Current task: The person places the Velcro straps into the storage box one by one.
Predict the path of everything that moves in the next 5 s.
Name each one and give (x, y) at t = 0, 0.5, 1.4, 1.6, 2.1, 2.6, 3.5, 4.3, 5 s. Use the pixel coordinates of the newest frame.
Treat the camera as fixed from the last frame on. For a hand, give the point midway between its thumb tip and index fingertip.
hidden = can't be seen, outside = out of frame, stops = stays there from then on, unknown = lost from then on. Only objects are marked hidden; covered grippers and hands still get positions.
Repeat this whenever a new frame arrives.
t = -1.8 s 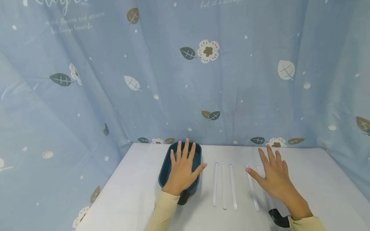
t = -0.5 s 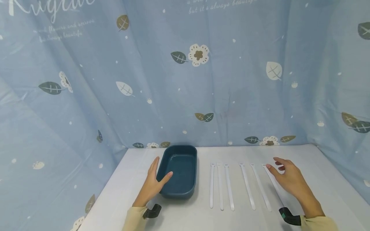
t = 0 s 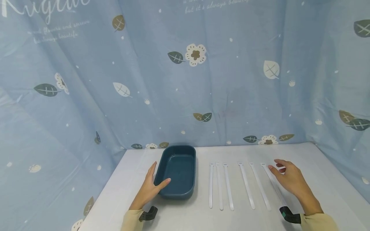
white Velcro strap: (274, 185) (274, 185) (274, 185) (274, 185) (274, 185) (274, 185) (272, 185) (269, 180) (261, 177)
left hand: (160, 171) (162, 175) (162, 178) (164, 177) (165, 176) (167, 174) unknown
right hand: (273, 165) (275, 170) (274, 176) (275, 177) (274, 180) (274, 182) (272, 180) (271, 174) (263, 171)

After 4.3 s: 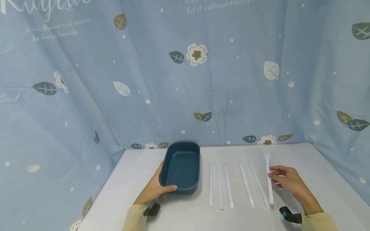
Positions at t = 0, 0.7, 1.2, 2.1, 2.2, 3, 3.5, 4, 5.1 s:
white Velcro strap: (269, 180) (262, 176) (250, 171) (232, 167) (230, 166) (214, 162) (205, 161) (197, 160) (182, 160)
right hand: (271, 173) (263, 171) (251, 165) (232, 160) (231, 160) (214, 156) (206, 155) (197, 154) (182, 155)

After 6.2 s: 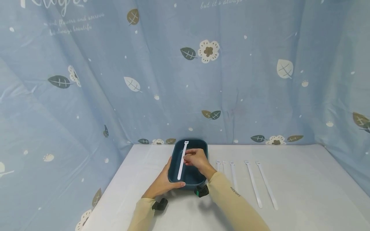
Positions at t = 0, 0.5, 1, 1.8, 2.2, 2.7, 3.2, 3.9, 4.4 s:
right hand: (182, 156) (182, 157) (181, 159) (181, 160) (181, 161) (181, 160) (181, 160) (189, 151) (207, 147)

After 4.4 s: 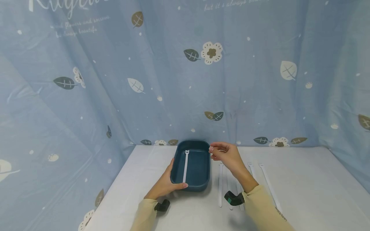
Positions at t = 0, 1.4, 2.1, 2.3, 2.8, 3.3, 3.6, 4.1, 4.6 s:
right hand: (210, 148) (264, 156) (268, 164) (268, 165) (268, 168) (268, 172) (268, 174) (270, 177) (270, 179)

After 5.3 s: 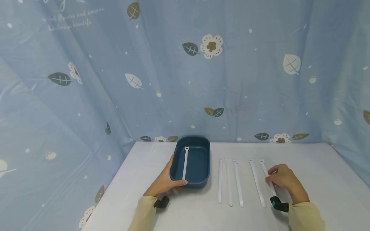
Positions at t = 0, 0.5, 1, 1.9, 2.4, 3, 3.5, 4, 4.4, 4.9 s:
white Velcro strap: (271, 182) (269, 182) (268, 180) (264, 172) (260, 169) (258, 166) (257, 165) (250, 162) (239, 158) (227, 154)
right hand: (269, 178) (269, 179) (268, 174) (267, 166) (263, 163) (260, 161) (259, 160) (251, 157) (240, 152) (227, 148)

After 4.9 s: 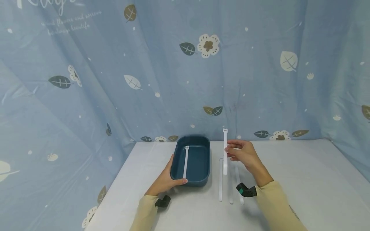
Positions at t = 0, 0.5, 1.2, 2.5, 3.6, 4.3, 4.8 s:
white Velcro strap: (225, 152) (215, 151) (201, 150) (189, 154) (184, 158) (182, 160) (182, 161)
right hand: (226, 146) (216, 145) (202, 146) (189, 150) (184, 154) (183, 156) (183, 158)

